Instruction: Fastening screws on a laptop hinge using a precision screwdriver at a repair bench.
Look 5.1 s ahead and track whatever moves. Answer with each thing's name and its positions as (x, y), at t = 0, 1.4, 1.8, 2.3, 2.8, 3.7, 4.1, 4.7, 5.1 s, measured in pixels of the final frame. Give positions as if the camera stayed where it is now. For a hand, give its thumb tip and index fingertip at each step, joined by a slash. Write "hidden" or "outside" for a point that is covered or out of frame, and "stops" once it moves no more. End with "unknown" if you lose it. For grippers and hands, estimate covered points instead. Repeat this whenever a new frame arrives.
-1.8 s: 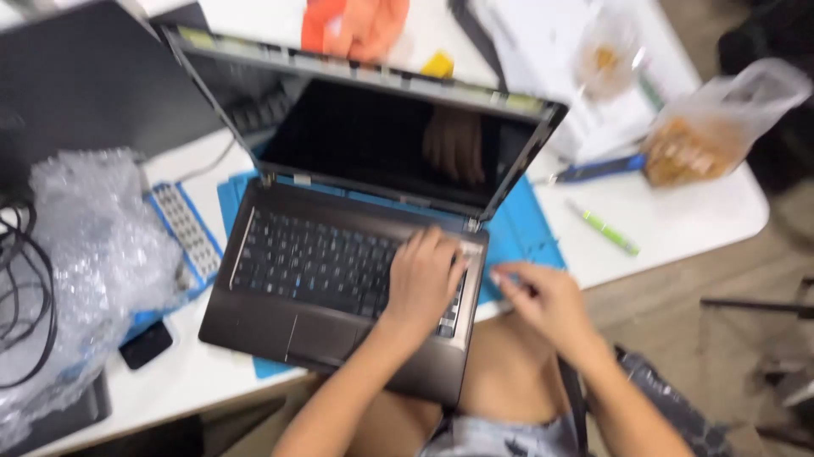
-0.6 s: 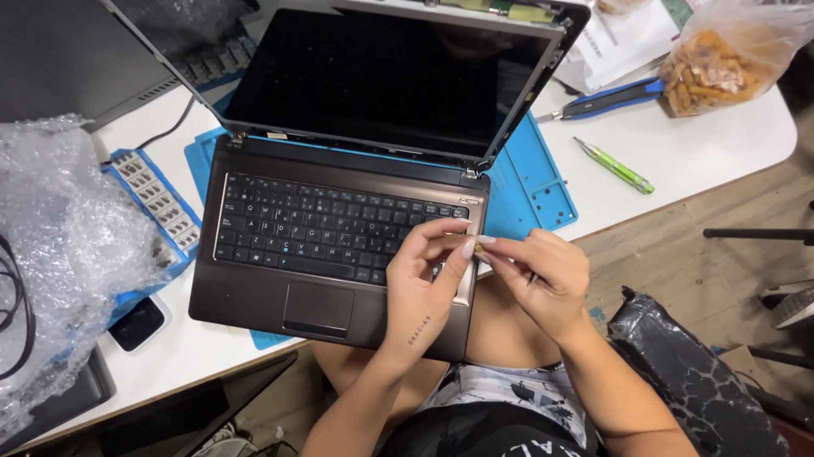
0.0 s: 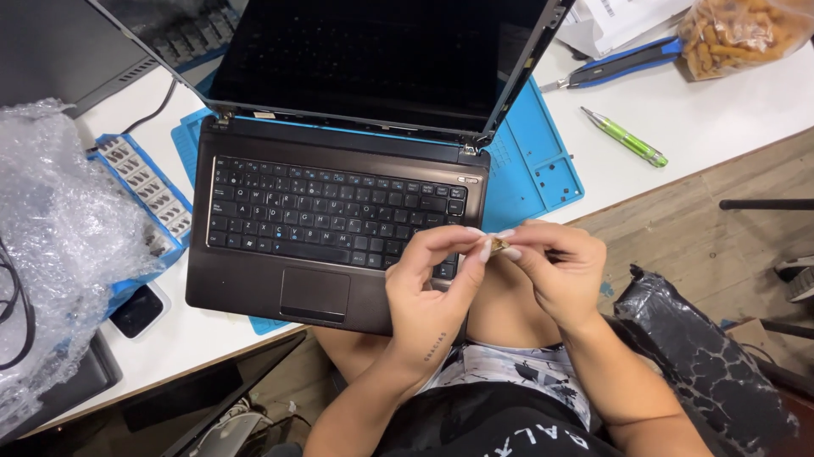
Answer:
slim dark metal tweezers: (552, 258) (570, 270) (573, 282) (573, 282) (566, 282) (535, 310) (550, 186) (560, 191) (567, 194)
small yellowish piece of tape: (497, 244) (506, 256) (509, 264) (509, 267) (502, 262) (468, 253) (443, 281) hidden hidden
left hand: (487, 252)/(478, 234) (496, 263)/(493, 248) (495, 263)/(484, 250) (498, 270)/(490, 254) (503, 274)/(492, 251) (458, 254)/(444, 241) (437, 289)/(431, 292) (389, 274)/(403, 283) (427, 280)/(421, 291)
right hand: (499, 244)/(501, 237) (511, 266)/(519, 250) (514, 266)/(521, 267) (515, 268)/(523, 270) (510, 268)/(518, 265) (492, 274)/(486, 273) (505, 171)/(509, 166) (495, 146)/(500, 142) (521, 177)/(528, 166)

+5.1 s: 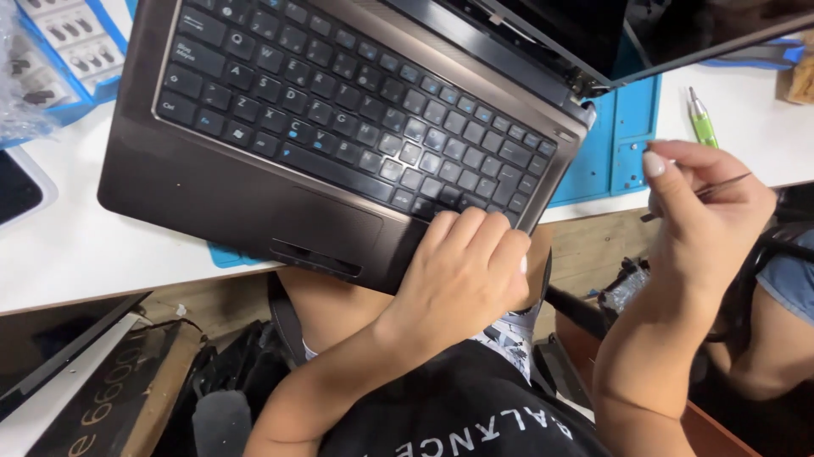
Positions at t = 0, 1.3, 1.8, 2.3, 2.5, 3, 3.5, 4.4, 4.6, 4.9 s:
slim dark metal tweezers: (700, 194) (641, 272) (614, 308) (609, 324) (608, 319) (609, 319) (614, 320) (603, 308) (604, 303) (591, 295)
left hand: (502, 251)/(501, 267) (629, 262)/(634, 252) (613, 276)/(619, 264) (618, 289)/(620, 288) (618, 288)/(619, 287) (629, 291)/(627, 287) (625, 288)/(630, 289) (613, 278)/(625, 279) (608, 273)/(618, 275) (605, 269)/(615, 270)
right hand: (647, 155)/(655, 143) (635, 269)/(638, 229) (613, 293)/(597, 283) (616, 298)/(575, 305) (614, 295)/(574, 297) (615, 286)/(570, 294) (624, 281)/(583, 295) (601, 298)/(579, 302) (603, 292)/(567, 301) (594, 283)/(553, 282)

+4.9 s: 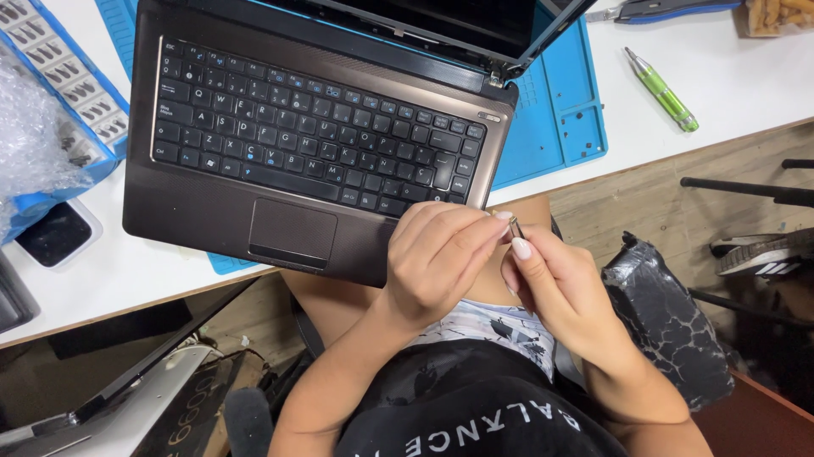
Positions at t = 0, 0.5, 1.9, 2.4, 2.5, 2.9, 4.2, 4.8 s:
slim dark metal tweezers: (527, 256) (510, 236) (522, 158) (518, 161) (521, 158) (539, 144) (558, 75) (564, 77)
left hand: (501, 222)/(505, 220) (482, 202)/(488, 203) (449, 177)/(452, 175) (447, 176)/(452, 173) (448, 175)/(453, 170) (469, 160)/(466, 161) (248, 307)/(251, 304) (264, 295)/(262, 306)
right hand: (525, 244)/(492, 250) (510, 230)/(492, 214) (522, 95)/(503, 119) (523, 98)/(504, 123) (526, 99)/(502, 124) (539, 114)/(525, 130) (516, 73)/(531, 90) (529, 76)/(531, 90)

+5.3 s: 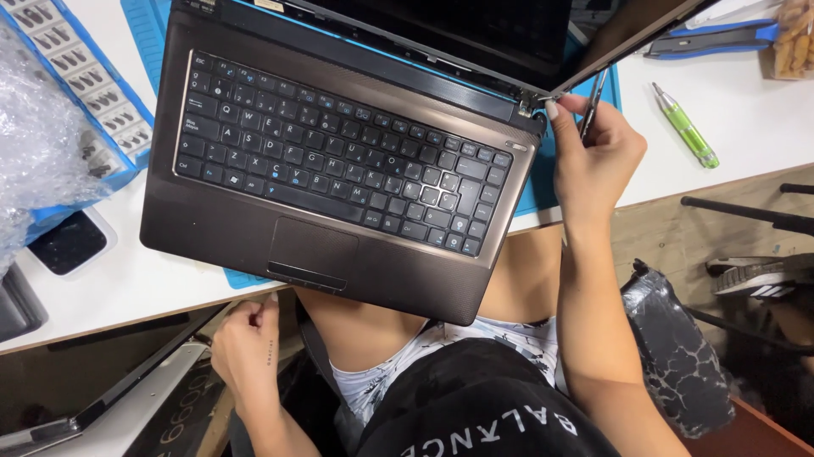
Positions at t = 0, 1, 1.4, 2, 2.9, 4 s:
left hand: (269, 300)/(269, 327) (279, 311)/(280, 324) (281, 311)/(277, 341) (286, 313)/(284, 330) (316, 308)/(314, 309) (321, 294)/(319, 294)
right hand: (555, 103)/(561, 104) (537, 98)/(565, 118) (558, 105)/(584, 146) (548, 105)/(563, 119) (544, 109)/(561, 113) (551, 112)/(558, 114)

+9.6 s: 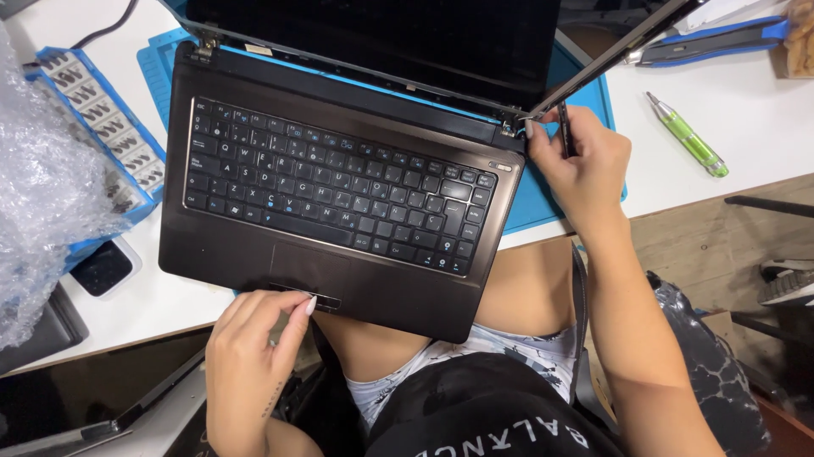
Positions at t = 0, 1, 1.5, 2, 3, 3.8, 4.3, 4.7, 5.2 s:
left hand: (307, 304)/(306, 306) (313, 306)/(311, 306) (315, 302)/(313, 305) (315, 298)/(314, 300) (442, 209)/(421, 216) (454, 135)/(467, 149) (478, 124)/(490, 134) (492, 119)/(501, 128) (499, 121)/(505, 138)
right hand: (536, 126)/(549, 130) (532, 123)/(542, 127) (532, 124)/(550, 127) (531, 123)/(561, 125) (519, 119)/(536, 127) (520, 125)/(541, 127) (524, 121)/(545, 131) (509, 123)/(553, 144) (527, 134)/(582, 151)

